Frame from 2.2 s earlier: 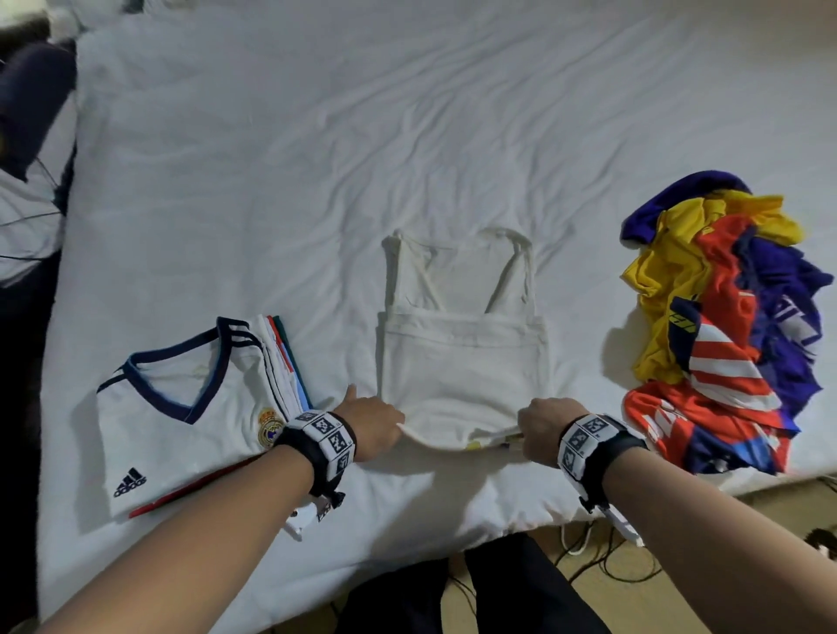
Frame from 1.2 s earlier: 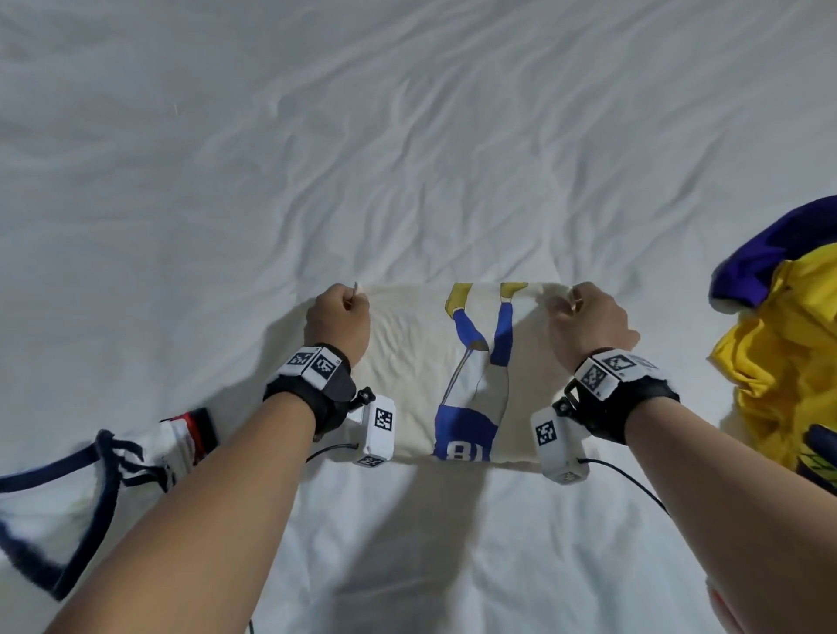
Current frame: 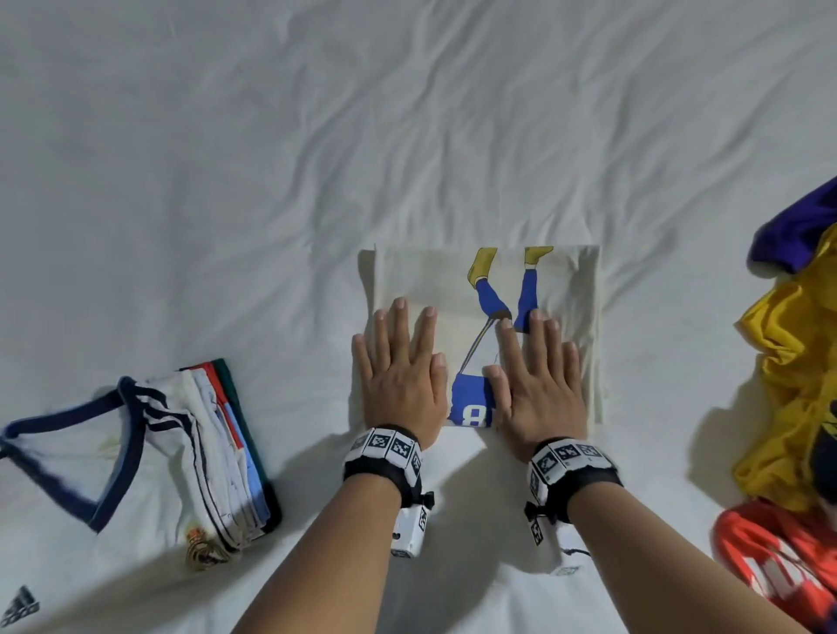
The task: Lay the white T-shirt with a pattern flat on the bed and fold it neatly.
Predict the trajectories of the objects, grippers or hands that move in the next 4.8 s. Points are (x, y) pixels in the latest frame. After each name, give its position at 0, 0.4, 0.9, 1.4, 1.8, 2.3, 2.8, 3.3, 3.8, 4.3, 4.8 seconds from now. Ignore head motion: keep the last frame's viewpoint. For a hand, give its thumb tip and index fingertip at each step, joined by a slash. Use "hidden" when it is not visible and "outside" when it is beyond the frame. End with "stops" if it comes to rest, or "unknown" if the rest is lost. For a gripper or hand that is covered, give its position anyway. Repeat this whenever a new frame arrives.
white T-shirt with football player print: (481, 336) (485, 338) (478, 338) (667, 312) (681, 315) (510, 378) (509, 376) (507, 375) (513, 371) stops
left hand: (435, 357)/(426, 309) (422, 356)/(411, 313) (640, 354)/(578, 359) (686, 273)/(664, 287) (536, 295)/(544, 299) (395, 422)/(385, 430) (403, 416)/(410, 426) (413, 351)/(405, 353) (412, 308)/(410, 315) (407, 300)/(407, 308) (479, 359)/(445, 309)
right hand: (498, 365)/(510, 320) (526, 372)/(529, 327) (575, 406)/(602, 423) (680, 355)/(705, 341) (538, 379)/(539, 359) (469, 463)/(458, 411) (518, 429)/(532, 389) (586, 359)/(597, 335) (613, 283)/(612, 295) (612, 305)/(603, 299) (539, 364)/(568, 314)

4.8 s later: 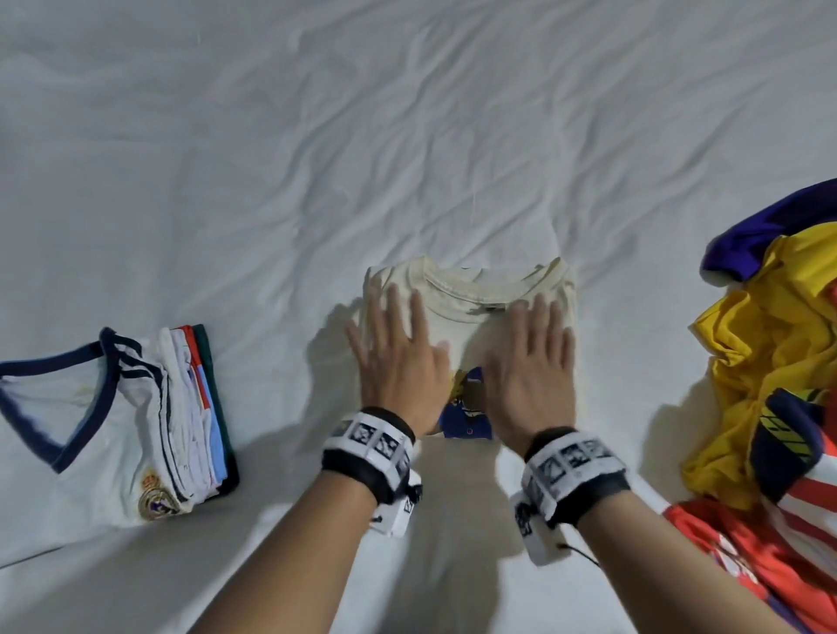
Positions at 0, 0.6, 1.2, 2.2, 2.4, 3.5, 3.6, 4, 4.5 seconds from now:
white T-shirt with football player print: (468, 350) (470, 350) (472, 349) (136, 402) (145, 411) (150, 414) (159, 409) (181, 405) (72, 426)
left hand: (440, 339)/(412, 290) (413, 328)/(389, 287) (403, 369)/(378, 324) outside outside outside (23, 482)/(3, 426) (15, 467)/outside outside
right hand: (496, 347)/(526, 303) (503, 353)/(528, 309) (525, 378)/(555, 340) (86, 434)/(85, 372) (101, 465)/(127, 394) (70, 488)/(93, 405) (40, 492)/(79, 420) (105, 481)/(134, 416) (84, 511)/(127, 456)

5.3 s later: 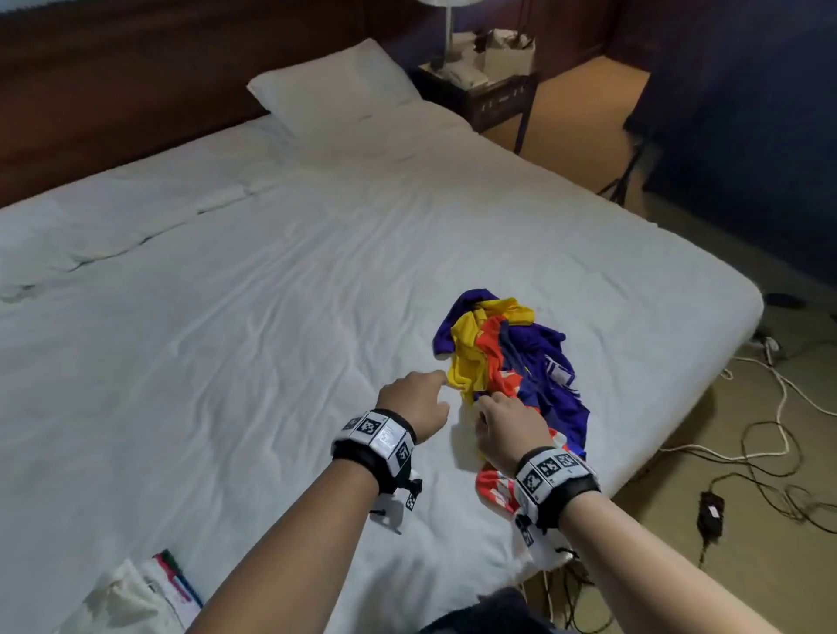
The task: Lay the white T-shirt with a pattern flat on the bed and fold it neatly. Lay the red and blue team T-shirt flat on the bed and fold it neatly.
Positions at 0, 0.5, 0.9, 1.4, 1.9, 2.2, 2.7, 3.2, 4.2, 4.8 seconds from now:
red and blue team T-shirt: (510, 386) (512, 388) (516, 385) (442, 402) (355, 419) (381, 480) (384, 467) (372, 447) (321, 439) (358, 407)
left hand: (446, 402)/(447, 381) (499, 392)/(506, 373) (488, 343)/(503, 338) (421, 325)/(420, 304) (264, 318)/(253, 300) (334, 353)/(338, 356) (331, 327)/(339, 332) (301, 309)/(301, 285) (381, 317)/(366, 313) (321, 307)/(340, 302)
right hand: (479, 421)/(480, 415) (507, 401)/(516, 395) (518, 345)/(520, 357) (423, 298)/(444, 309) (425, 341)/(431, 350) (356, 365)/(373, 358) (377, 357)/(393, 350) (384, 351)/(393, 358) (408, 290)/(398, 307) (365, 332)/(380, 308)

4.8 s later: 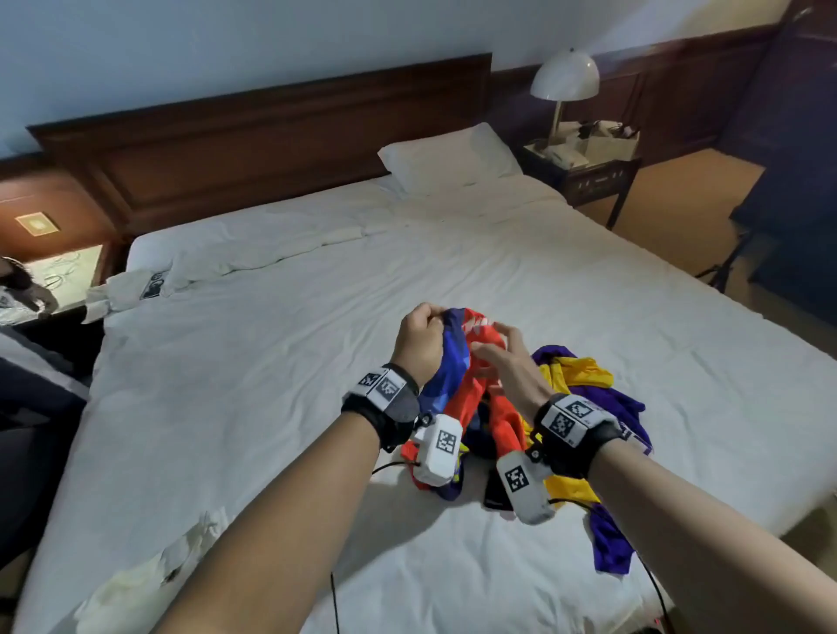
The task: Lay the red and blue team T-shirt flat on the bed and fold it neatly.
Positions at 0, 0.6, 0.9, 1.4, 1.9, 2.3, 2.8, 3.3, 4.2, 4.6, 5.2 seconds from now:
red and blue team T-shirt: (460, 399) (473, 401) (465, 410) (458, 413) (458, 438) (455, 444) (438, 421) (435, 427) (411, 438) (393, 439) (409, 441)
left hand: (434, 322)/(451, 319) (451, 341)/(445, 316) (430, 318)/(449, 318) (397, 333)/(415, 333) (472, 372)/(474, 355) (452, 372)/(460, 372) (368, 339)/(374, 336) (389, 341)/(390, 352) (348, 359)/(347, 372) (305, 362)/(305, 373) (324, 386)/(327, 393)
right hand: (470, 344)/(482, 331) (499, 289)/(506, 302) (463, 375)/(474, 331) (535, 379)/(515, 366) (477, 363)/(467, 350) (469, 366)/(471, 370) (482, 378)/(488, 392) (491, 407)/(488, 400) (510, 409)/(501, 403) (466, 448)/(474, 428) (505, 390)/(493, 382)

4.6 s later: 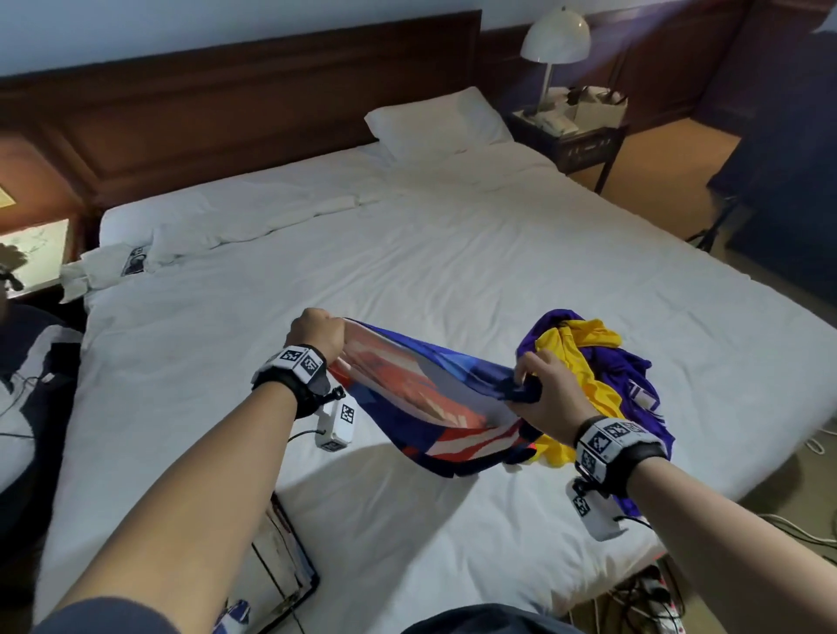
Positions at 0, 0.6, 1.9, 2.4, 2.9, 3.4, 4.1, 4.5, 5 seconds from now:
red and blue team T-shirt: (434, 399) (447, 402) (443, 437) (439, 397) (412, 204) (406, 278) (420, 413) stops
left hand: (337, 326)/(337, 338) (354, 351)/(357, 358) (334, 398)/(339, 387) (312, 343)/(319, 342) (247, 87)/(253, 69) (218, 333)/(224, 317) (306, 613)/(313, 595) (323, 585)/(326, 600) (404, 539)/(376, 523)
right hand: (508, 403)/(519, 383) (543, 346)/(531, 339) (545, 387)/(543, 396) (544, 297)/(538, 296) (540, 40)/(532, 31) (588, 242)/(579, 237) (590, 526)/(592, 507) (565, 487)/(576, 496) (490, 502)/(495, 474)

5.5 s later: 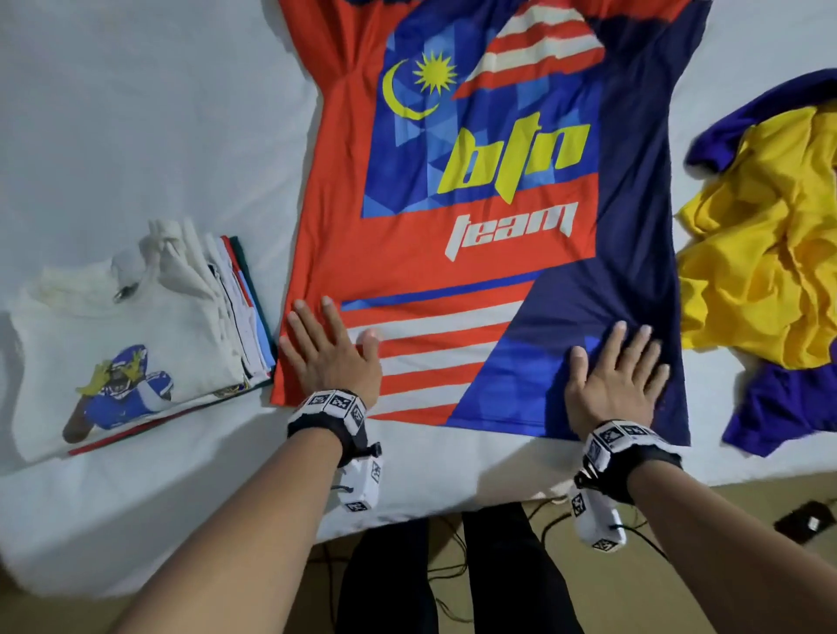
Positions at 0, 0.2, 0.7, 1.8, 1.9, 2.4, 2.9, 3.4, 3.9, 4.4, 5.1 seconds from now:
red and blue team T-shirt: (481, 203) (481, 203) (482, 191) (490, 181) (489, 189) (498, 173) (485, 162) (491, 154) (491, 156) (502, 143) (492, 148)
left hand: (370, 331)/(325, 301) (464, 332)/(459, 283) (454, 243)/(440, 198) (462, 75)/(453, 37) (439, 44)/(417, 12) (545, 49)/(531, 0) (573, 76)/(561, 35) stops
right hand: (578, 350)/(621, 329) (481, 322)/(490, 275) (494, 255)/(513, 212) (496, 90)/(506, 52) (526, 57)/(557, 28) (569, 6)/outside (681, 11)/(689, 22) (761, 18)/(764, 37) outside/(774, 32) (757, 22)/(770, 29) (766, 22)/(806, 47)

